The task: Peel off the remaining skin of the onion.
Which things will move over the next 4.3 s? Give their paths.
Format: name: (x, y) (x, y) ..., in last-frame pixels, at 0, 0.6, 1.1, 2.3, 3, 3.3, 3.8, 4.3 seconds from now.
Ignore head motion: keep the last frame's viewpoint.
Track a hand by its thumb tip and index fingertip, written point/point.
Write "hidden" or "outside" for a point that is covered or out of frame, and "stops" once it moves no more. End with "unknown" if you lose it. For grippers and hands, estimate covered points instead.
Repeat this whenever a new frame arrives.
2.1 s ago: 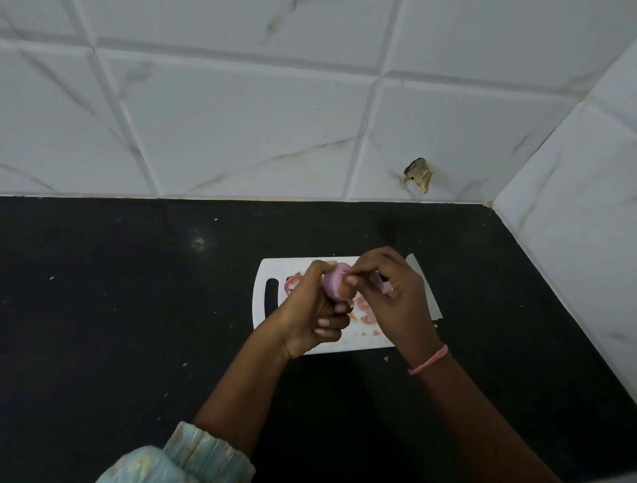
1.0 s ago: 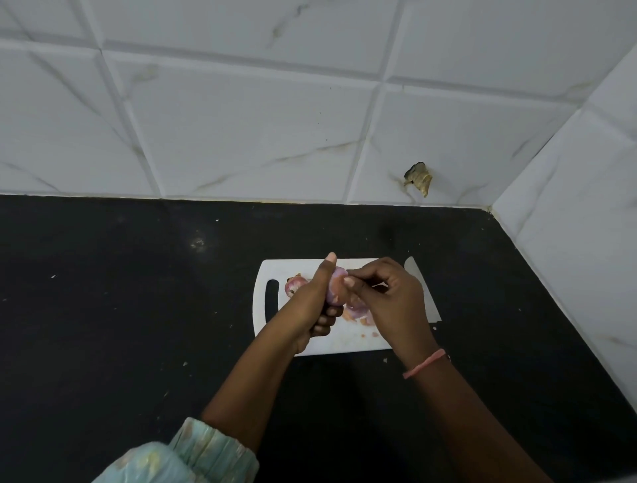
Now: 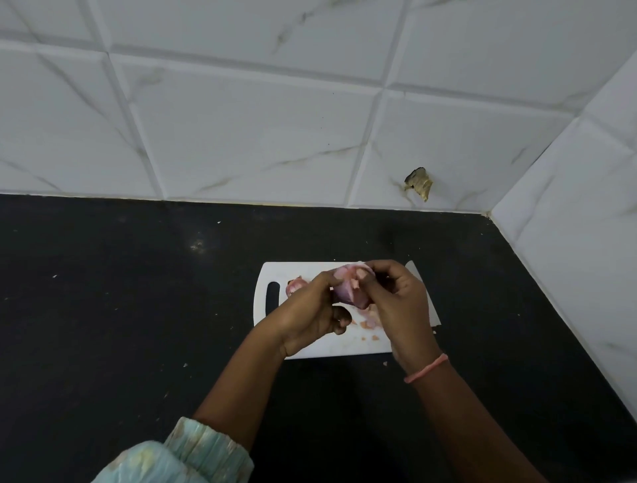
larger purple onion: (350, 285) (350, 284) (351, 287) (355, 286) (359, 279) (361, 280) (364, 284) (365, 284)
left hand: (337, 274)/(363, 284) (341, 270)/(362, 280) (344, 264)/(349, 303) (342, 271)/(363, 296) (343, 275)/(359, 277) (345, 280)/(369, 281) (371, 305)/(360, 259) (370, 301)/(361, 261)
right hand: (360, 271)/(360, 268) (362, 274)/(361, 272) (352, 281)/(354, 277) (383, 277)/(380, 283) (364, 290)/(376, 271) (369, 293)/(375, 270) (393, 284)/(390, 277) (358, 291)/(365, 269)

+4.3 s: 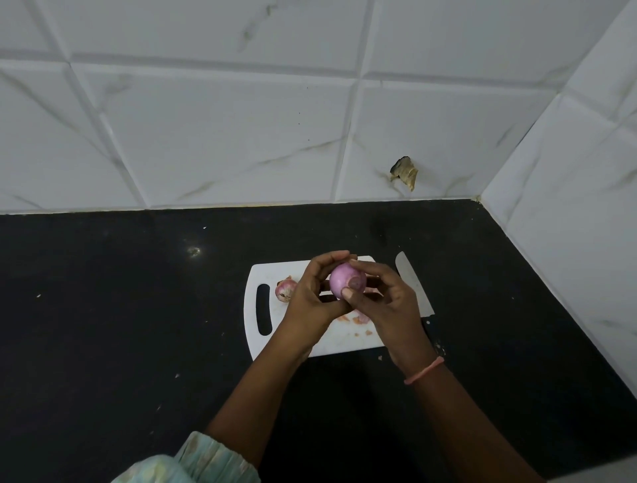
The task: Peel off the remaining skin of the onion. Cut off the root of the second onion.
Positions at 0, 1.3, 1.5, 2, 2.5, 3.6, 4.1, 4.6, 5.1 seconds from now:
larger purple onion: (347, 282) (295, 333) (290, 325) stops
smaller pink-red onion: (286, 291) (286, 291) (286, 291) (290, 288) (313, 269) (323, 288) stops
black-handled kitchen knife: (423, 303) (423, 303) (423, 303) (420, 304) (400, 289) (346, 298) (343, 296) (338, 294) (337, 296)
pile of onion peels: (360, 317) (369, 285) (371, 290) stops
left hand: (358, 298)/(345, 257) (304, 353)/(308, 320) (307, 350)/(303, 308) (300, 299)/(296, 276) (303, 263)/(327, 277) (327, 299)/(327, 281) (328, 301)/(326, 283) (327, 301)/(326, 282) (330, 296)/(318, 283)
right hand: (344, 289)/(350, 265) (360, 307)/(356, 299) (382, 319)/(369, 313) (416, 338)/(429, 317) (401, 301)/(395, 315) (348, 311)/(349, 317) (346, 307)/(348, 309) (343, 307)/(349, 302) (343, 310)/(349, 310)

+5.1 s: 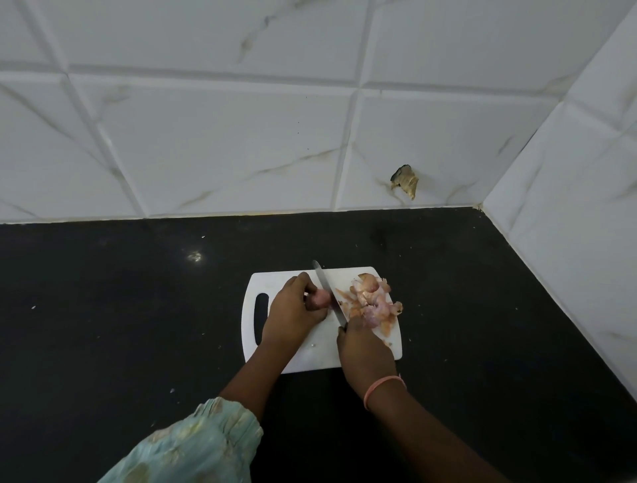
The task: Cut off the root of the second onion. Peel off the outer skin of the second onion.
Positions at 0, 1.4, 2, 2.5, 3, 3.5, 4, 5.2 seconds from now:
smaller pink-red onion: (318, 299) (321, 291) (320, 295) (320, 295) (317, 296) (318, 287) (313, 291) (335, 301)
black-handled kitchen knife: (336, 309) (346, 304) (335, 295) (336, 305) (335, 310) (344, 310) (374, 296) (423, 318)
left hand: (329, 308)/(317, 294) (323, 302)/(322, 282) (324, 302)/(322, 283) (325, 304)/(320, 285) (329, 305)/(321, 285) (319, 285)/(317, 272) (329, 289)/(327, 285) (337, 272)/(344, 288)
right hand: (343, 322)/(349, 322) (348, 317)/(348, 319) (345, 308)/(350, 298) (338, 316)/(341, 304) (337, 319)/(342, 309) (346, 319)/(350, 323) (375, 311)/(377, 307) (362, 290)/(359, 286)

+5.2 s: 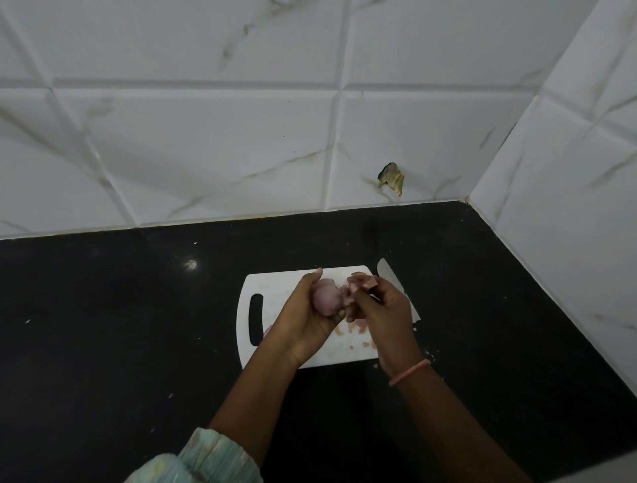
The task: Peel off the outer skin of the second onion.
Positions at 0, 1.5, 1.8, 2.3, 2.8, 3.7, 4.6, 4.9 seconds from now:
smaller pink-red onion: (326, 298) (325, 285) (329, 288) (329, 278) (324, 276) (327, 274) stops
left hand: (327, 270)/(335, 285) (312, 263)/(347, 293) (318, 266)/(345, 279) (334, 274)/(348, 275) (333, 283)/(334, 265) (329, 277)/(325, 268) (315, 262)/(333, 255) (321, 267)/(332, 256)
right hand: (353, 286)/(349, 282) (336, 287)/(337, 280) (345, 277)/(344, 274) (354, 270)/(353, 270) (354, 267)/(354, 260) (337, 280)/(339, 265) (353, 263)/(344, 259) (330, 275)/(332, 259)

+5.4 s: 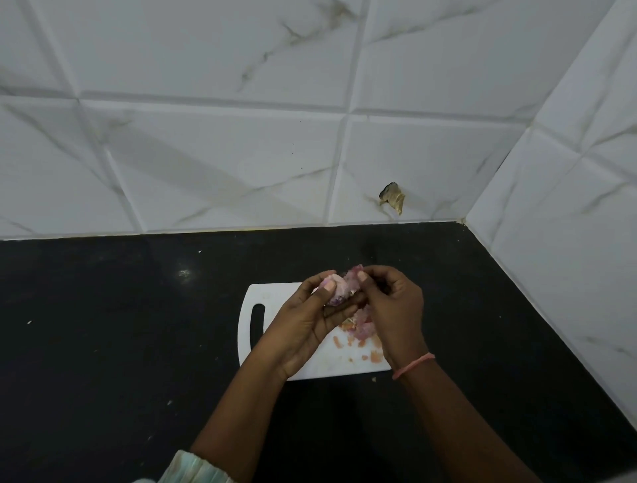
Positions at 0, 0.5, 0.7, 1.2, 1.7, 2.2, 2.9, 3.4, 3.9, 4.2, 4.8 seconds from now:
smaller pink-red onion: (335, 290) (332, 285) (332, 281) (341, 283) (331, 280) (336, 280) (334, 272) (340, 275) (335, 274) (329, 277) (328, 276)
left hand: (332, 282)/(341, 274) (334, 288)/(334, 267) (338, 286)/(334, 263) (343, 284)/(340, 267) (338, 282)/(336, 259) (339, 289)/(335, 264) (333, 283)/(332, 248) (331, 280)/(341, 256) (331, 280)/(334, 256) stops
right hand: (363, 274)/(359, 271) (343, 290)/(345, 272) (352, 282)/(350, 274) (362, 274)/(361, 268) (377, 278)/(373, 263) (346, 280)/(345, 270) (348, 278)/(349, 264) (337, 293)/(355, 267) (340, 288)/(350, 268) (342, 282)/(342, 269) (344, 277)/(346, 271)

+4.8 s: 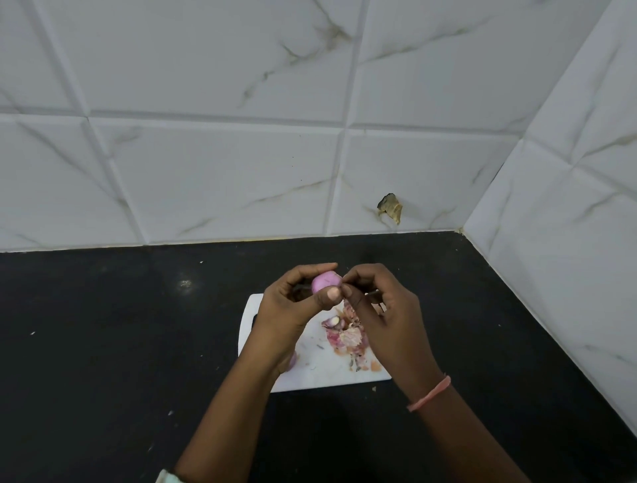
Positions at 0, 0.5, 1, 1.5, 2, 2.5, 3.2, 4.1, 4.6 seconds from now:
smaller pink-red onion: (326, 285) (327, 297) (332, 288) (341, 280) (355, 283) (348, 285) (342, 284) (341, 287) (344, 293)
left hand: (339, 291)/(333, 268) (326, 275)/(339, 288) (320, 270)/(351, 285) (341, 286)/(350, 287) (348, 292)/(349, 269) (346, 289)/(345, 268) (337, 294)/(336, 268) (326, 277)/(355, 288) (328, 275)/(353, 303)
right hand: (342, 286)/(344, 280) (338, 285)/(333, 288) (337, 292)/(342, 275) (354, 294)/(360, 270) (360, 302)/(368, 271) (366, 280)/(365, 275) (369, 281)/(365, 273) (343, 302)/(349, 272) (352, 299)/(354, 280)

